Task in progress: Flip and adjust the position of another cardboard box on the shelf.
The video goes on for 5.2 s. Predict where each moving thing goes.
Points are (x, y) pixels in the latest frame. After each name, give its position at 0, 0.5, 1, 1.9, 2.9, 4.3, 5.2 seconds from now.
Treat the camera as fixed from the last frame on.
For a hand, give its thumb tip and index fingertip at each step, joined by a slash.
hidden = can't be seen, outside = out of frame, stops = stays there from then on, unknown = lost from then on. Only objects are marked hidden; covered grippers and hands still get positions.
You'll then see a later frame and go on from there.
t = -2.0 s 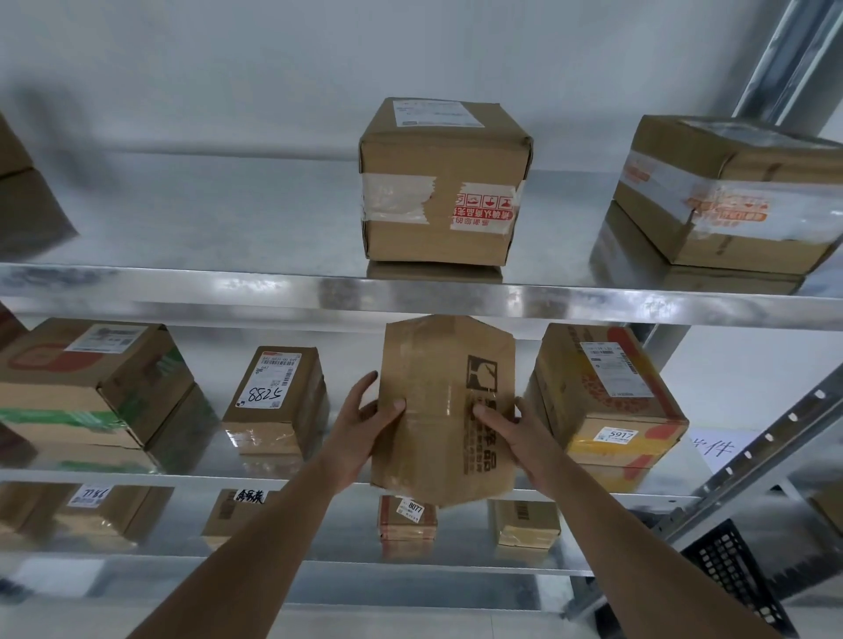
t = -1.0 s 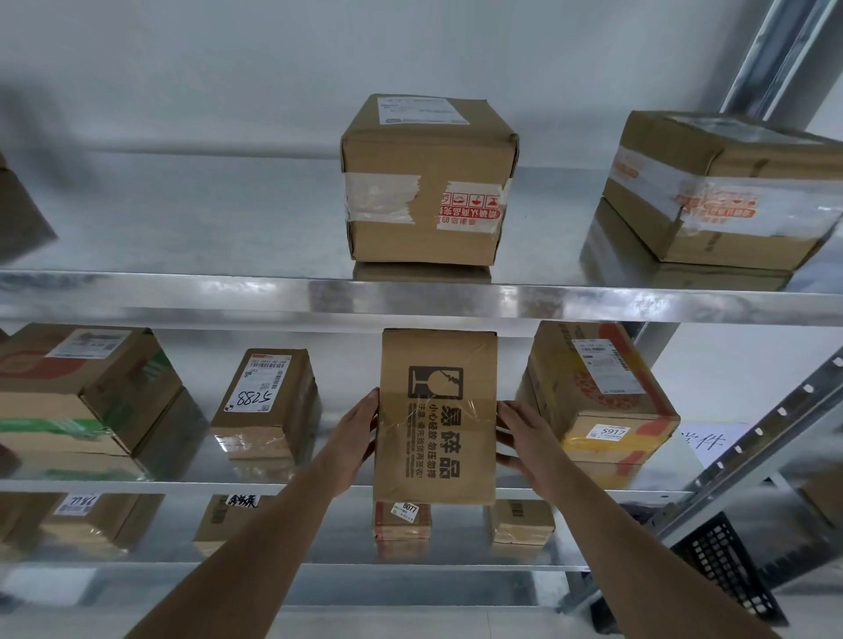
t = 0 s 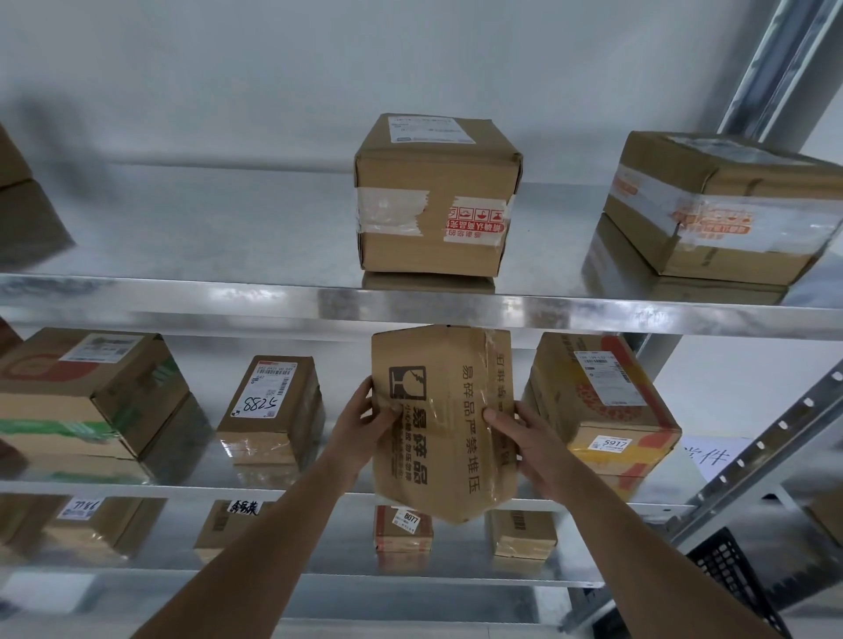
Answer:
brown cardboard box with fragile print, labeled 7786: (443, 422) (452, 424) (440, 416) (433, 392) (433, 422) (447, 427) (443, 421)
left hand: (399, 407)/(396, 385) (400, 385)/(425, 397) (389, 378)/(428, 396) (380, 373)/(395, 371) (377, 405)/(391, 391) (391, 382)/(418, 407) (384, 374)/(412, 403)
right hand: (484, 416)/(482, 406) (507, 402)/(486, 407) (492, 399)/(473, 399) (495, 386)/(477, 380) (491, 413)/(474, 409) (497, 391)/(466, 414) (492, 389)/(466, 413)

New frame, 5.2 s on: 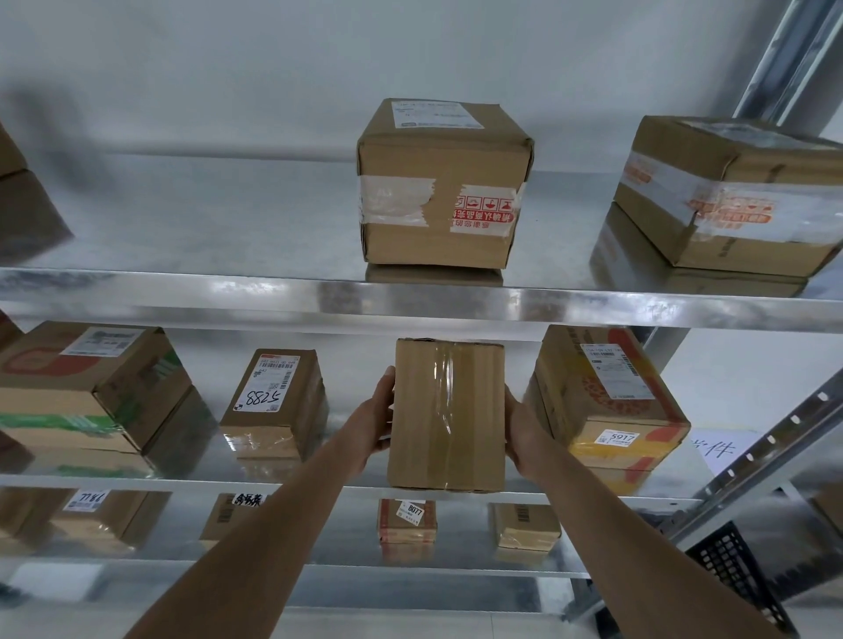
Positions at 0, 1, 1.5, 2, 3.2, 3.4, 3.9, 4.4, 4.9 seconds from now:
left hand: (388, 368)/(416, 397) (419, 374)/(423, 415) (432, 396)/(417, 411) (433, 391)/(413, 411) (412, 389)/(410, 409) (408, 394)/(403, 378) (448, 385)/(430, 403) stops
right hand: (498, 383)/(471, 408) (442, 408)/(498, 371) (440, 390)/(461, 403) (448, 397)/(459, 414) (494, 376)/(487, 398) (477, 373)/(502, 383) (451, 387)/(465, 400) stops

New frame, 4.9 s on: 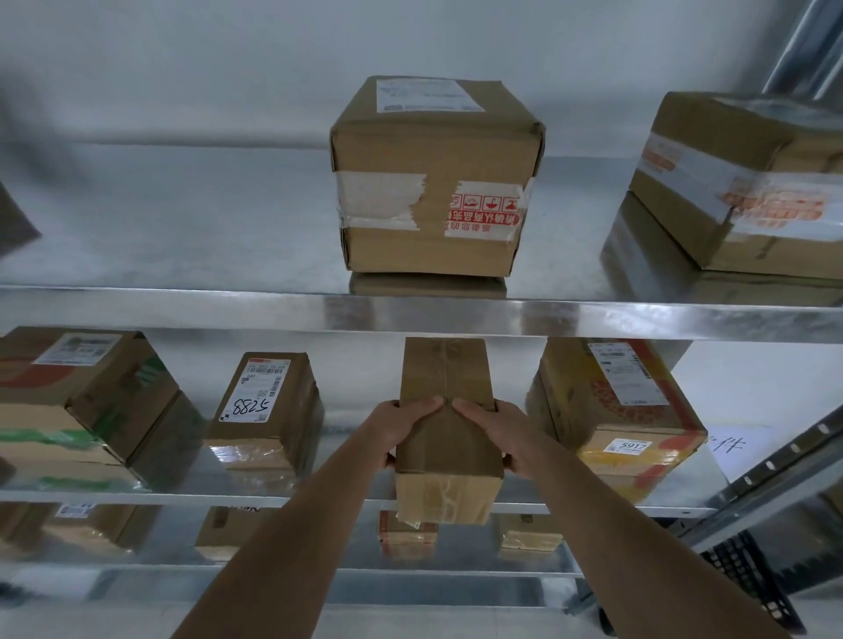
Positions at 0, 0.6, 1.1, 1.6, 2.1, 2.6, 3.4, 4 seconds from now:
left hand: (446, 396)/(424, 411) (403, 383)/(377, 376) (426, 392)/(417, 421) (432, 414)/(418, 420) (432, 414)/(419, 418) (430, 414)/(417, 418) (407, 391)/(410, 389) (443, 399)/(432, 416)
right hand: (453, 399)/(468, 407) (480, 391)/(494, 409) (461, 417)/(482, 405) (455, 413)/(464, 429) (454, 414)/(462, 426) (455, 414)/(463, 425) (497, 384)/(522, 391) (452, 403)/(463, 412)

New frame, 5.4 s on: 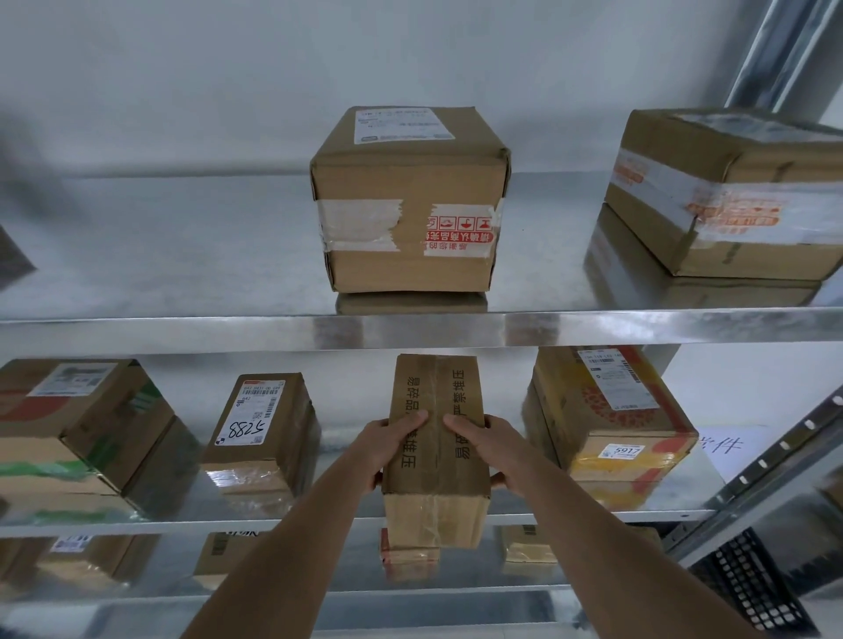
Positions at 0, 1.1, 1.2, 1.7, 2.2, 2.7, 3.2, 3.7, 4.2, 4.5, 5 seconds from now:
brown cardboard box with fragile print, labeled 7786: (437, 449) (438, 433) (438, 437) (432, 441) (434, 441) (435, 441) (435, 439) (434, 440) (431, 413) (430, 431) (437, 445)
left hand: (428, 415)/(421, 430) (391, 362)/(400, 407) (408, 378)/(406, 406) (427, 393)/(416, 412) (428, 401)/(416, 413) (428, 399)/(418, 412) (361, 406)/(377, 443) (385, 452)/(406, 479) (364, 382)/(387, 387) (373, 366)/(400, 387) (411, 388)/(413, 412)
right hand: (442, 416)/(456, 424) (469, 371)/(465, 394) (460, 388)/(468, 403) (431, 397)/(448, 418) (436, 404)/(448, 416) (436, 403)/(448, 420) (498, 412)/(465, 441) (477, 459)/(455, 472) (499, 383)/(473, 395) (469, 367)/(462, 379) (448, 389)/(459, 404)

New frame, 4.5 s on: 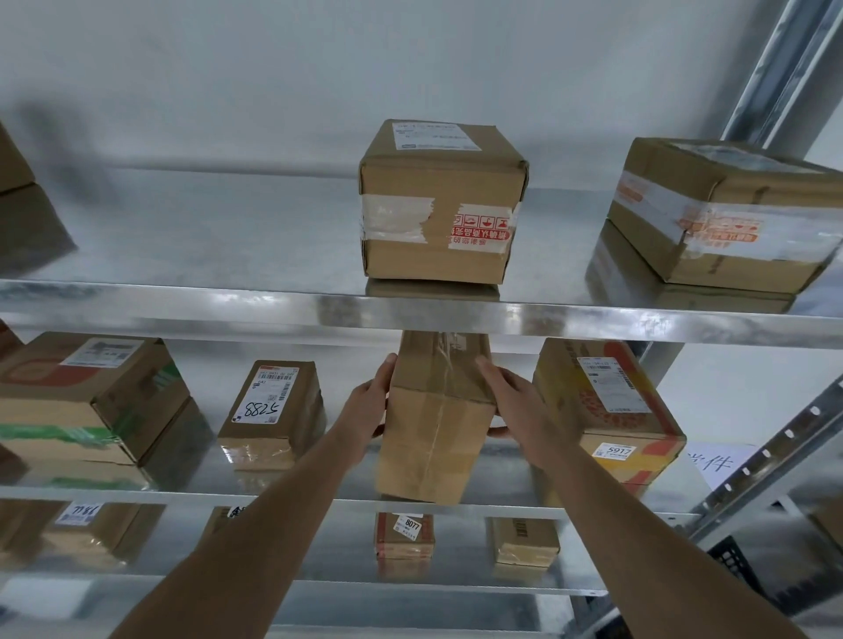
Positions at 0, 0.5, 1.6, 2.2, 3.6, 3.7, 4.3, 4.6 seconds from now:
brown cardboard box with fragile print, labeled 7786: (437, 415) (443, 429) (442, 428) (447, 425) (464, 410) (456, 416) (446, 416) (434, 416)
left hand: (388, 353)/(410, 376) (422, 375)/(421, 400) (430, 391)/(420, 403) (396, 363)/(417, 399) (445, 441)/(436, 370) (434, 414)/(434, 384) (393, 421)/(408, 414) (398, 390)/(405, 405)
right hand: (476, 358)/(469, 370) (455, 378)/(464, 394) (445, 393)/(456, 403) (458, 382)/(465, 401) (495, 375)/(497, 392) (481, 401)/(490, 404) (425, 424)/(434, 396) (455, 426)/(476, 406)

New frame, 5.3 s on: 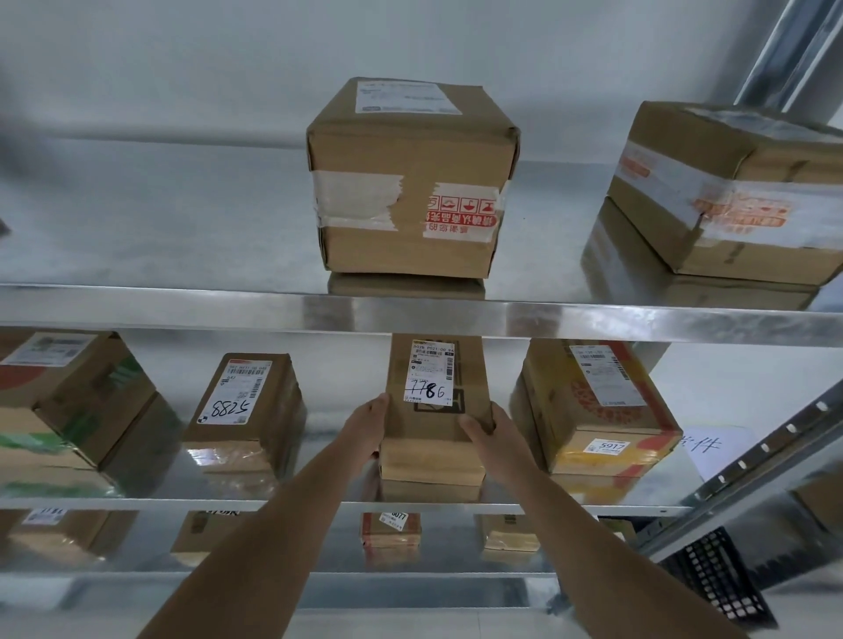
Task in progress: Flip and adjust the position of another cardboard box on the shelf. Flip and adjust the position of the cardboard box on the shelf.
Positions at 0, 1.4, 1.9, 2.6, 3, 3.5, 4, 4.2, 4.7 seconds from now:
brown cardboard box with fragile print, labeled 7786: (435, 408) (417, 403) stops
small brown cardboard box labeled 8825: (242, 412) (224, 413) (206, 408) (223, 411) (218, 412) (217, 408) (215, 419) (215, 413) (223, 412)
left hand: (381, 391)/(392, 408) (197, 407)/(202, 421) (189, 436)/(203, 426) (180, 452)/(204, 433) (177, 438)/(202, 428) (176, 441)/(198, 435) (193, 460)/(211, 439) (193, 452)/(204, 433) (186, 460)/(207, 437)
right hand: (460, 415)/(467, 405) (256, 399)/(292, 405) (227, 428)/(238, 428) (242, 455)/(258, 441) (241, 452)/(256, 444) (248, 438)/(261, 439) (219, 440)/(237, 437) (231, 435)/(244, 432) (259, 451)/(250, 435)

